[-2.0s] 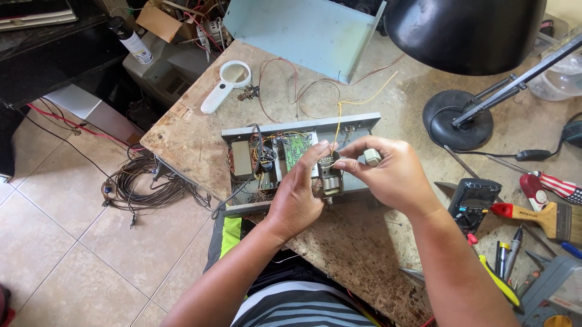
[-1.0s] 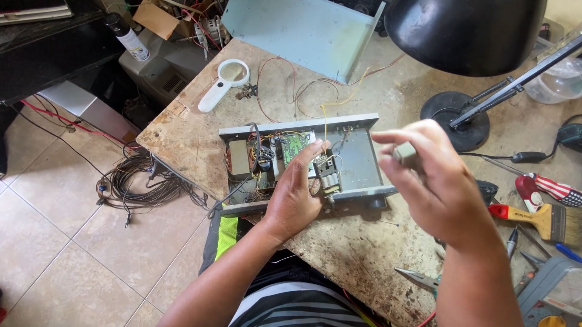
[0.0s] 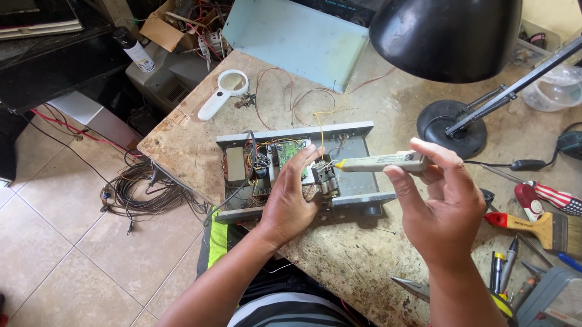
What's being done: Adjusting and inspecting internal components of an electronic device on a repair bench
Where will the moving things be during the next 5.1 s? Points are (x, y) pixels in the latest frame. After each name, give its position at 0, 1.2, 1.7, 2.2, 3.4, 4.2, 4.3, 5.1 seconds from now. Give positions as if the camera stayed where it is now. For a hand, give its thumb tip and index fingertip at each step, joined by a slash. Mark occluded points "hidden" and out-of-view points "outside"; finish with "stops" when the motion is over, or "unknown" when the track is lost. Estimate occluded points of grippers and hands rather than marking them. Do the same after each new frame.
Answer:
right hand: (392, 175)/(414, 147) (393, 174)/(405, 142) (394, 173)/(404, 141) (391, 180)/(404, 141) (380, 180)/(405, 154) stops

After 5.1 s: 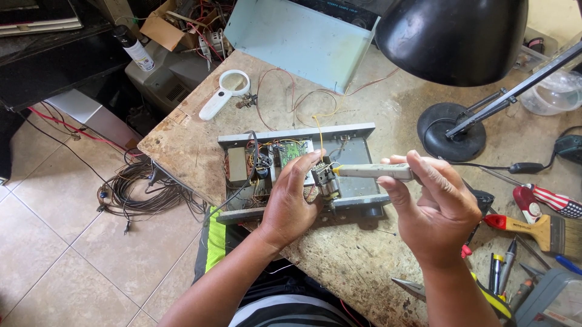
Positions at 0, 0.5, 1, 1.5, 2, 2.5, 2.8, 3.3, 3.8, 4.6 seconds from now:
right hand: (381, 182)/(408, 157) (386, 179)/(410, 152) (391, 183)/(413, 160) (393, 177)/(400, 157) (397, 182)/(405, 153) (390, 179)/(408, 160) (388, 179)/(399, 162) (389, 179)/(397, 160) (385, 186)/(410, 163) (392, 182)/(402, 155)

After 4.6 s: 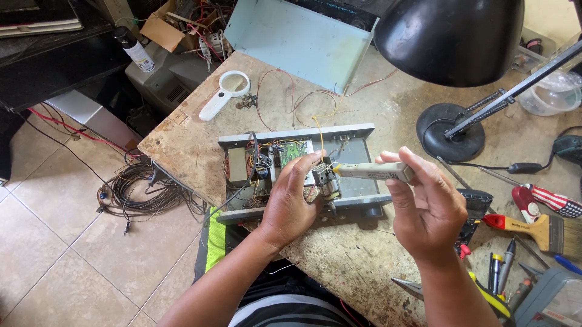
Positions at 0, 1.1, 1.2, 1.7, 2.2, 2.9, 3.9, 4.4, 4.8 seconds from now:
gray tester screwdriver with yellow tip: (374, 172) (405, 166) (426, 165) (366, 216) (370, 218) stops
left hand: (313, 197)/(318, 155) (310, 198)/(319, 154) (315, 196)/(314, 151) (318, 195)/(303, 146) (320, 194)/(311, 154) (324, 192)/(316, 156) stops
right hand: (390, 183)/(400, 155) (434, 171)/(440, 143) (455, 171)/(466, 137) (346, 201)/(342, 194) (349, 202)/(348, 198) (352, 205)/(349, 199) stops

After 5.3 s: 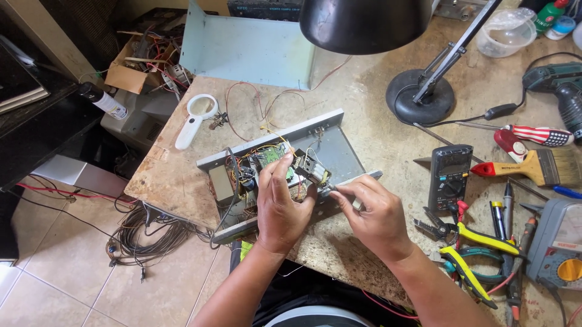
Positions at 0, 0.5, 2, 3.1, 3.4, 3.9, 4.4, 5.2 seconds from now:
gray tester screwdriver with yellow tip: (358, 203) (358, 204) (360, 204) (374, 200) (352, 214) (360, 206) (365, 196) (368, 196)
potentiometer module with yellow wire: (312, 170) (312, 169) (312, 170) (311, 181) (312, 182) (314, 173) stops
left hand: (312, 184)/(290, 156) (313, 185)/(290, 156) (312, 185)/(290, 156) (307, 199)/(291, 157) (305, 199)/(293, 159) (315, 192)/(293, 155) stops
right hand: (334, 192)/(335, 189) (335, 191)/(335, 189) (335, 191)/(335, 189) (351, 189)/(344, 189) (320, 212)/(324, 210) (330, 196)/(330, 199) (338, 184)/(333, 187) (345, 193)/(345, 189)

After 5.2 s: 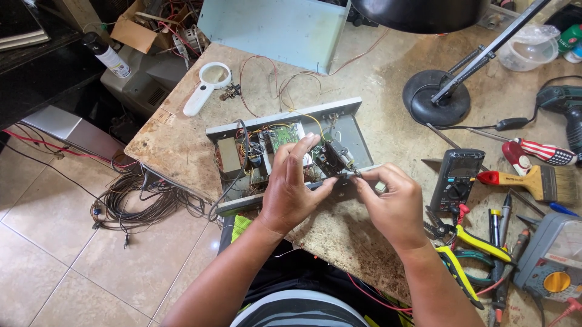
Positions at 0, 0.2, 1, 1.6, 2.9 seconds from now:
right hand: (357, 181)/(358, 177) (356, 179)/(360, 174) (363, 170)/(359, 174) (355, 174)/(352, 177) (361, 172)/(358, 174)

